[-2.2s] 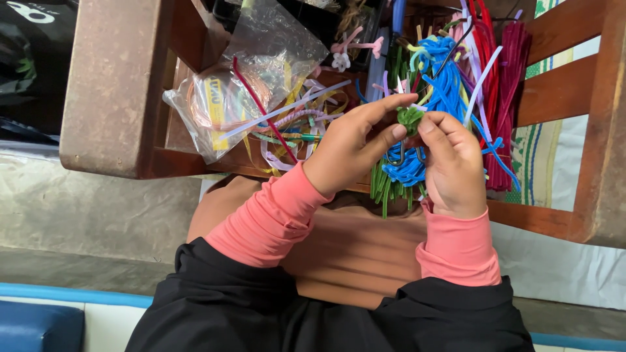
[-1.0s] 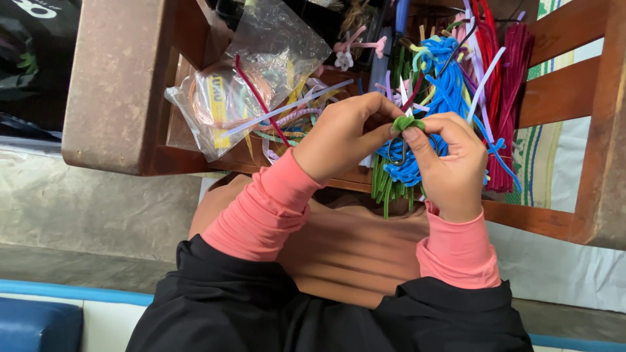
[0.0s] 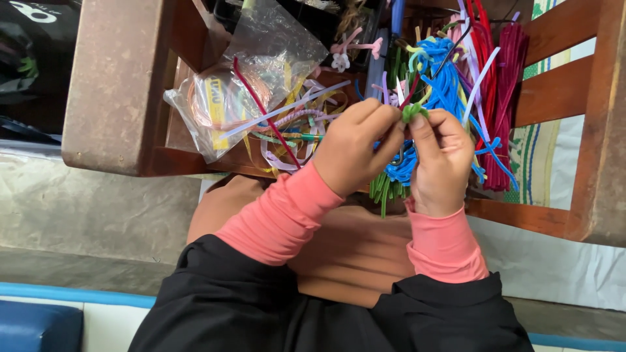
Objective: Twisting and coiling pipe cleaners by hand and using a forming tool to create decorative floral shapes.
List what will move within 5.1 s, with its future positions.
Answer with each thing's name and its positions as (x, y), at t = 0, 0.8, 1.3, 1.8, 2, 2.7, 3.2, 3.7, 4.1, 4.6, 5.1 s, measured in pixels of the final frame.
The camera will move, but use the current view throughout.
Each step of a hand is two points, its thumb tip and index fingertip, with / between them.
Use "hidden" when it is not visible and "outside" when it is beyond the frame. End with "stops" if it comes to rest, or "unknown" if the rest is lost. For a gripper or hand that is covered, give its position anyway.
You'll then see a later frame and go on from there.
green pipe cleaner flower: (414, 112) (406, 130) (414, 120) (415, 123) (415, 115) (409, 116) (407, 115) (414, 120) (407, 120) (404, 115) (407, 122)
left hand: (401, 120)/(400, 121) (393, 127)/(391, 124) (397, 118)/(395, 121) (396, 123)/(396, 119) (400, 124)/(394, 124) (399, 122)/(403, 116) (397, 117)/(407, 105) (401, 116)/(414, 106) (399, 114)/(406, 104) (396, 108)/(406, 90) (399, 122)/(405, 120)
right hand: (417, 115)/(410, 130) (409, 132)/(408, 144) (405, 135)/(403, 137) (417, 137)/(409, 145) (419, 126)/(408, 140) (411, 119)/(418, 118) (419, 123)/(415, 121) (423, 119)/(422, 120) (411, 118)/(410, 119) (412, 127)/(417, 125) (421, 123)/(414, 132)

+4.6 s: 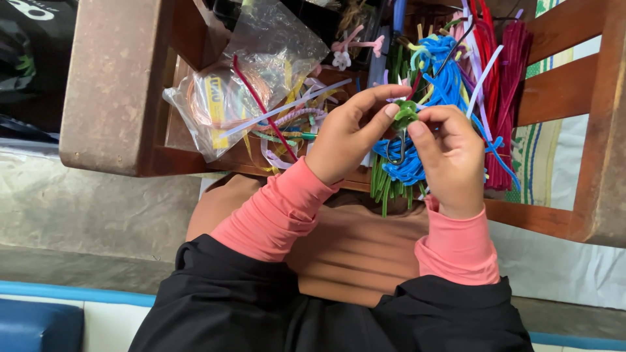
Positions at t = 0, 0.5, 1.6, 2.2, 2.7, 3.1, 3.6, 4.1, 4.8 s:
green pipe cleaner flower: (405, 113) (408, 121) (402, 123) (405, 122) (408, 127) (399, 119) (402, 113) (399, 118) (400, 122)
left hand: (397, 107)/(407, 88) (400, 121)/(406, 119) (392, 113)/(399, 113) (393, 114)/(401, 114) (401, 127)/(411, 118) (394, 120)/(403, 113) (395, 114)/(402, 104) (396, 120)/(398, 119) (396, 124)/(399, 125)
right hand: (413, 126)/(418, 124) (422, 122)/(414, 131) (429, 122)/(419, 126) (410, 125)/(407, 123) (407, 132)/(405, 137) (408, 120)/(407, 118) (423, 124)/(415, 132) (398, 131)/(408, 121) (403, 134)/(408, 134)

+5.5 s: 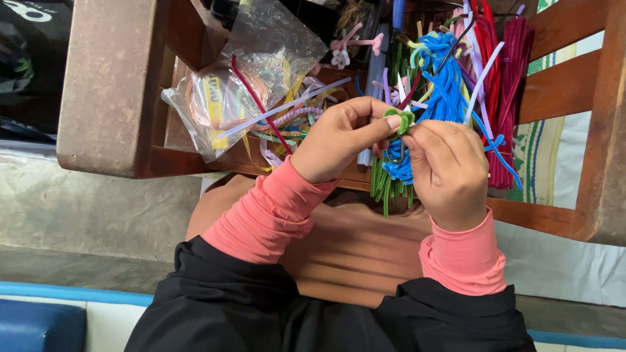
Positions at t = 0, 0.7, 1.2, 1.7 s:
green pipe cleaner flower: (400, 120) (407, 141) (409, 147) (413, 134)
left hand: (397, 121)/(400, 122) (400, 138)/(400, 124) (403, 144)/(406, 130) (403, 135)/(408, 114)
right hand: (405, 134)/(409, 133) (418, 138)/(415, 130) (420, 142)/(419, 137) (429, 129)/(426, 129)

